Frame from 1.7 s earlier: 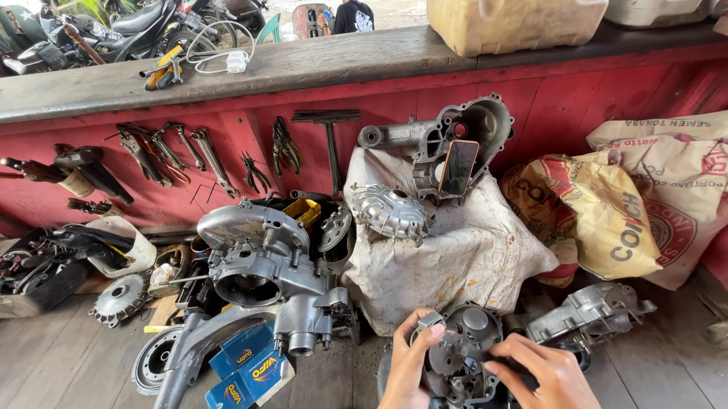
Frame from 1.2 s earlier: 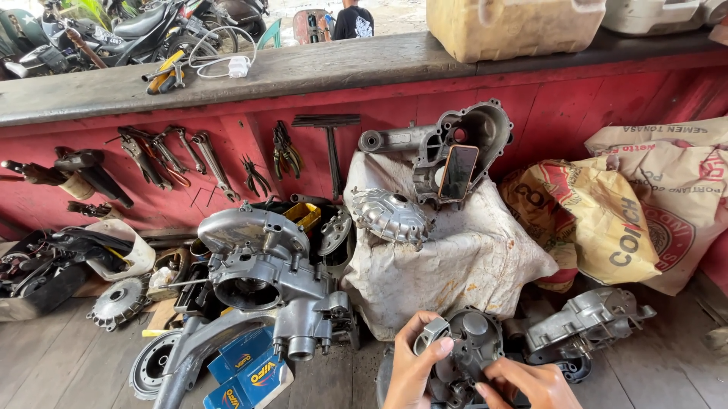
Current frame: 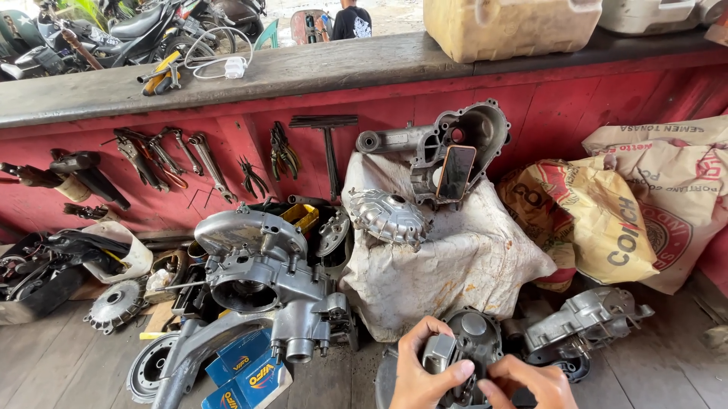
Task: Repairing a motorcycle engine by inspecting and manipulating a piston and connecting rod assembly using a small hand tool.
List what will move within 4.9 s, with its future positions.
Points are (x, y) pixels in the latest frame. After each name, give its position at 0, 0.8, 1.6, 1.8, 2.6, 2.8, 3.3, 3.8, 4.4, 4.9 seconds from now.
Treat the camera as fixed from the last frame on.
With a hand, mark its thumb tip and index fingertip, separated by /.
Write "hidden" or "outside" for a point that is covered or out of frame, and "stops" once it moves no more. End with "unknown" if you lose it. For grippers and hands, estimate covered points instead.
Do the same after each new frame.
round grey metal gear selector housing: (441, 361) (438, 360) (442, 365) (441, 364) (444, 368) (444, 370) (443, 372) (447, 377) stops
small black wire brush: (494, 389) (493, 389) (495, 386) (491, 398) (488, 392) (487, 393) (489, 400) (484, 402) outside outside
left hand: (463, 368)/(450, 345) (460, 366)/(446, 344) (465, 372)/(451, 347) (463, 370)/(449, 348) (446, 350)/(440, 348) (446, 351)/(440, 348) (456, 364)/(446, 354) (447, 356)/(446, 360) (428, 343)/(433, 351) (445, 356)/(446, 357)
right hand: (489, 386)/(496, 385) (485, 389)/(494, 387) (493, 385)/(498, 385) (484, 395)/(495, 398) (484, 402)/(489, 401) (484, 404)/(490, 404) outside outside outside outside

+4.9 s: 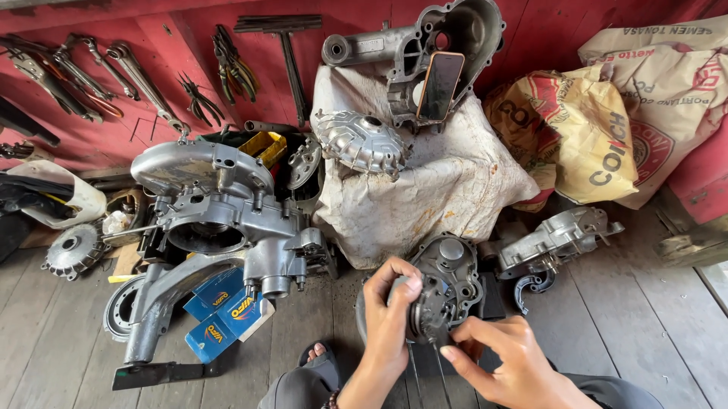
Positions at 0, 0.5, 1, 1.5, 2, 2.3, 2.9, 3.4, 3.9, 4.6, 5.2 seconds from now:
small black wire brush: (453, 341) (462, 340) (461, 323) (465, 318) (473, 310) (473, 307) (468, 308) (461, 312) (461, 311) (473, 307) (463, 300)
left hand: (416, 287)/(417, 288) (435, 299)/(430, 295) (411, 284)/(409, 287) (413, 291)/(410, 291) (430, 307)/(423, 302) (432, 305)/(425, 299) (429, 298)/(425, 296) (420, 288)/(415, 288) (419, 287)/(415, 287) (431, 288)/(430, 288) (420, 283)/(419, 284)
right hand: (451, 352)/(461, 352) (461, 350)/(471, 350) (465, 336)/(472, 332) (470, 332)/(476, 330) (472, 325)/(481, 327) (470, 323)/(477, 327) (468, 325)/(476, 326) (463, 330)/(471, 332) (463, 328)/(471, 326) (473, 319)/(481, 322) (467, 319)/(473, 322)

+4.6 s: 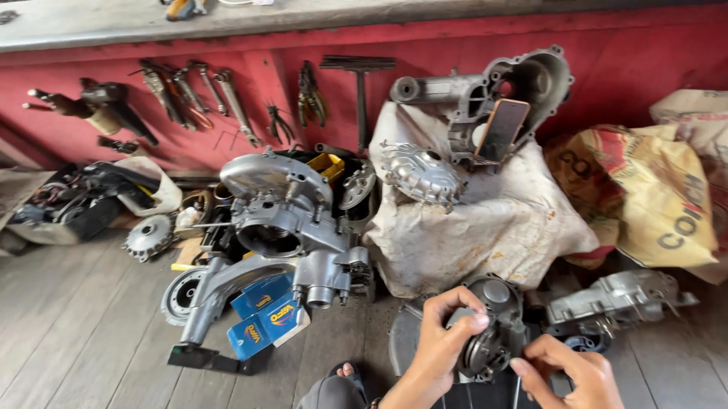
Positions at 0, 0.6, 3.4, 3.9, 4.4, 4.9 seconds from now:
round grey metal gear selector housing: (475, 343) (471, 338) hidden hidden (448, 331) (457, 332)
small black wire brush: (523, 352) (512, 343) hidden hidden (484, 350) (489, 344)

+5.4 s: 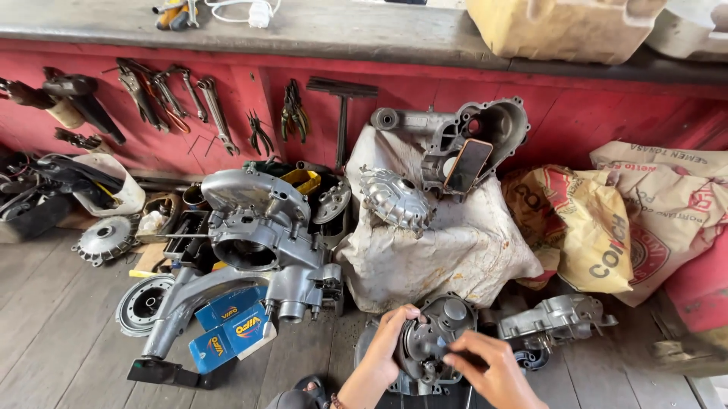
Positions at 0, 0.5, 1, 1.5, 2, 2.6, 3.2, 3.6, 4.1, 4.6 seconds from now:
round grey metal gear selector housing: (421, 345) (426, 406) outside outside outside outside outside outside outside outside
small black wire brush: (455, 353) outside outside outside outside outside outside outside outside outside
left hand: (410, 312)/(418, 314) (411, 385)/(444, 376) outside outside outside outside outside outside outside outside
right hand: (448, 362)/(454, 355) outside outside outside outside outside outside outside outside outside

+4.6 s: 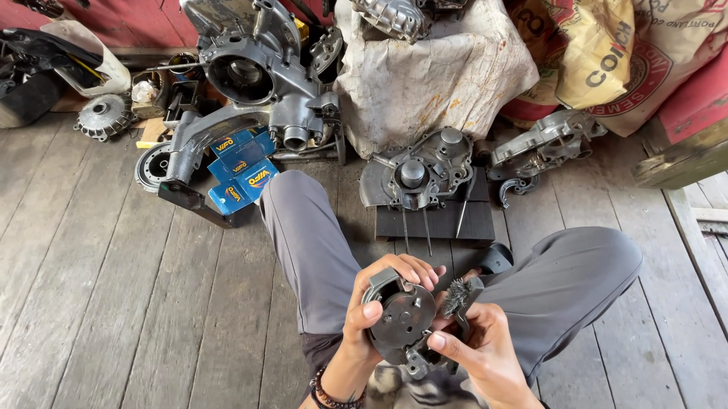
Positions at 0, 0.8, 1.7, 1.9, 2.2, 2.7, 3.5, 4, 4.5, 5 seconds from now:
round grey metal gear selector housing: (402, 318) (441, 328) (420, 296) (419, 293) (422, 293) (417, 293) (410, 297) stops
small black wire brush: (461, 304) (470, 280) (523, 304) (486, 300) (469, 316) (455, 320) (438, 333) (447, 324) (463, 310) (460, 317)
left hand: (376, 308)/(416, 286) (358, 316)/(452, 256) (407, 265)/(443, 265) (409, 278)/(421, 243) (417, 282)/(429, 248) (417, 287)/(426, 253) (410, 288)/(420, 258) (411, 292)/(418, 254) (415, 298)/(419, 257) (425, 301)/(417, 261)
right hand: (432, 340)/(439, 338) (477, 325)/(486, 311) (469, 312)/(482, 264) (481, 321)/(507, 271) (464, 328)/(474, 307) (452, 328)/(453, 314) (433, 345)/(432, 329) (440, 335)/(446, 326) (456, 318)/(461, 308) (450, 330)/(465, 324)

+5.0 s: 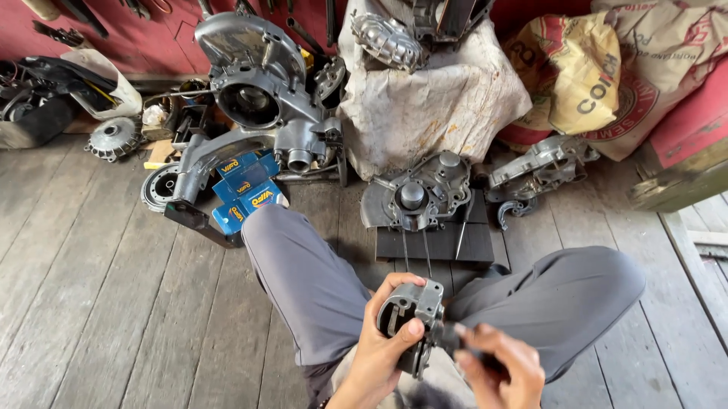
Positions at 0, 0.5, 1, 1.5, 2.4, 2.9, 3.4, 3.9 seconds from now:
round grey metal gear selector housing: (409, 322) (405, 331) (411, 337) (407, 336) (401, 315) (394, 311) (383, 301) (399, 310)
small black wire brush: (464, 344) (464, 364) (474, 353) (461, 370) (455, 351) (441, 352) (433, 348) (438, 345)
left hand: (428, 328)/(421, 287) (424, 335)/(418, 302) (430, 338)/(423, 306) (427, 338)/(414, 304) (418, 322)/(391, 290) (408, 324)/(380, 276) (391, 310)/(374, 268) (393, 303)/(398, 264)
right hand: (454, 357)/(469, 352) (454, 375)/(461, 360) (461, 366)/(472, 357) (455, 380)/(459, 365) (450, 366)/(464, 363) (447, 372)/(451, 362) (437, 364)/(446, 365) (436, 350)/(453, 361)

